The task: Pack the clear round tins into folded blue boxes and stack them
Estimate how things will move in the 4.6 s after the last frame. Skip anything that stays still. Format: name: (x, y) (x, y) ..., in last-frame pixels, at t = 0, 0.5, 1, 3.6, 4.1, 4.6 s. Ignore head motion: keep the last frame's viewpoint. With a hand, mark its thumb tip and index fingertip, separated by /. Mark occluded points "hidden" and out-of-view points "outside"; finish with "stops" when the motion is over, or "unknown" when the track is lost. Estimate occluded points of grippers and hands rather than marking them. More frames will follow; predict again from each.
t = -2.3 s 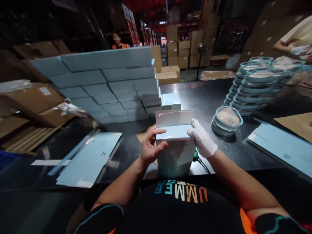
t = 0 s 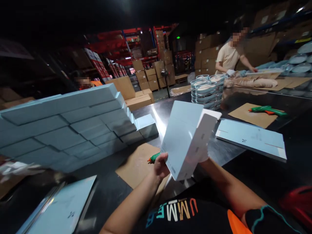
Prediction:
light blue folding box: hidden hidden (160, 171) (153, 164) (151, 164) (150, 165)
green hot glue gun: (154, 158) (154, 158) hidden (182, 143) (178, 141) (171, 159)
clear round tin: hidden (206, 115) (154, 167) hidden hidden hidden

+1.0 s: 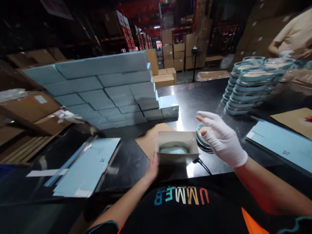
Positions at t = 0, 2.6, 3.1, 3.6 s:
light blue folding box: (176, 153) (175, 146) (173, 146) (172, 146)
green hot glue gun: hidden (212, 136) (208, 132) (195, 148)
left hand: (166, 157)/(162, 152) (172, 150)/(164, 140) (168, 147)/(161, 139) (163, 147)/(159, 138)
right hand: (200, 132)/(194, 120) (204, 144)/(208, 147) (201, 137)/(200, 141) unknown

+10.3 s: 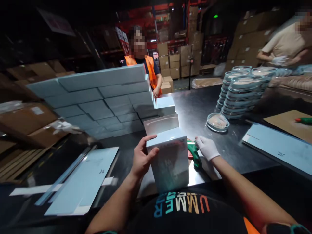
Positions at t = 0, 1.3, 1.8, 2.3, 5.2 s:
light blue folding box: (169, 158) (138, 126) (156, 139) (169, 155) (170, 154)
clear round tin: (217, 123) (219, 124) (208, 119) (169, 132) hidden
left hand: (160, 147)/(156, 138) (137, 142)/(119, 118) (153, 154)/(145, 139) (166, 166)/(159, 152) (159, 150)/(156, 143)
right hand: (191, 136)/(193, 142) (207, 122)/(210, 122) (224, 115)/(220, 116) (189, 151)/(191, 130) (194, 140)/(199, 148)

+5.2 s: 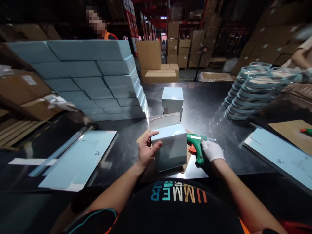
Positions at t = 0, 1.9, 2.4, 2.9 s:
light blue folding box: (170, 146) (175, 90) stops
light blue folding box: (82, 159) (84, 149) (148, 137) (169, 143)
left hand: (162, 141)/(158, 133) (75, 140)/(63, 141) (136, 142)/(138, 134) unknown
right hand: (197, 136)/(201, 144) (191, 94)/(192, 95) (169, 131)/(162, 121) (174, 137)/(171, 123)

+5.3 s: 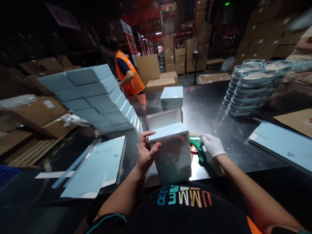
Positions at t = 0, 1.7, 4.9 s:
light blue folding box: (171, 151) (155, 131) (170, 147)
stack of clear round tins: (248, 95) hidden (234, 112)
left hand: (162, 142)/(155, 134) (148, 142)/(139, 128) (167, 146)/(163, 139)

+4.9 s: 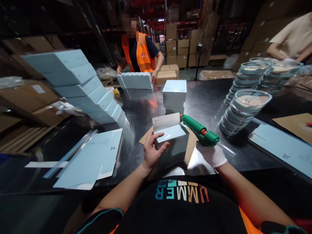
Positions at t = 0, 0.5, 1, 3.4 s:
light blue folding box: (171, 143) (170, 143) (172, 146) (178, 75)
light blue folding box: (93, 158) (93, 158) (93, 158) (131, 127)
green hot glue gun: hidden (200, 131) (200, 149) (200, 149)
left hand: (168, 142)/(163, 135) (163, 139)/(159, 134) (164, 142)/(162, 136) (122, 136)/(122, 138)

